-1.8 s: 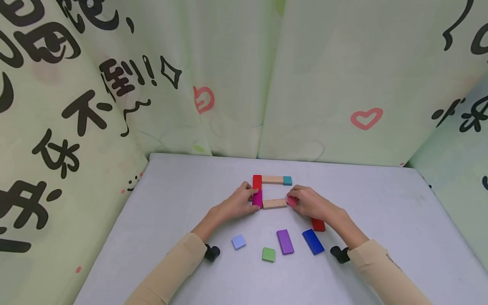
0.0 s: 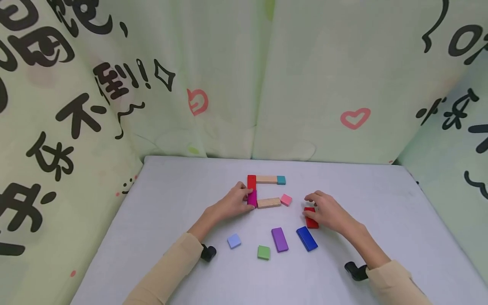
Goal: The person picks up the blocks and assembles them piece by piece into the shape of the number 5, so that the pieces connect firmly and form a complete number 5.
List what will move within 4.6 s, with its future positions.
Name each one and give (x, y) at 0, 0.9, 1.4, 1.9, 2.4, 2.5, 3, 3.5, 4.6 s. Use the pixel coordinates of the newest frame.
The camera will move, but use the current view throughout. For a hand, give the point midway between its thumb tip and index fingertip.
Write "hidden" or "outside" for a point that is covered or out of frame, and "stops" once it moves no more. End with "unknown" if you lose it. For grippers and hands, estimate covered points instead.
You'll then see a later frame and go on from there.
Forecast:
red rectangular block: (311, 218) (311, 217) (310, 215) (307, 212) (303, 211) (302, 211) (297, 211) stops

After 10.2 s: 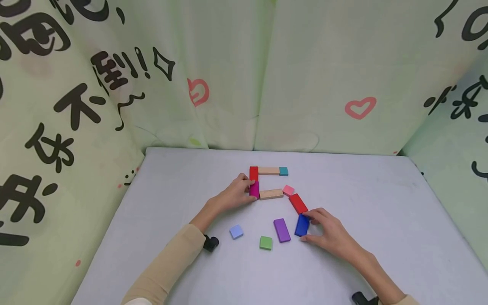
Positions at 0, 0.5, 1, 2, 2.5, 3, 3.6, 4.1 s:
purple rectangular block: (282, 230) (282, 230) (282, 230) (282, 230) (281, 232) (281, 239) (286, 240) (288, 240)
left hand: (262, 189) (262, 189) (263, 189) (288, 229) (286, 231) (288, 238) (291, 240) (295, 241)

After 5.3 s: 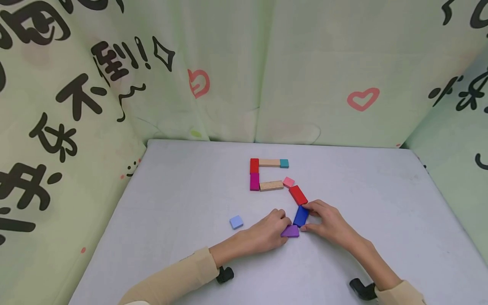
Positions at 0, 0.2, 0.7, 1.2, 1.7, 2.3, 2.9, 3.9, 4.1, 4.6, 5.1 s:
left hand: (295, 231) (294, 231) (292, 229) (276, 233) (276, 237) (278, 232) (279, 231) (280, 231) (280, 231) (255, 219) (249, 222)

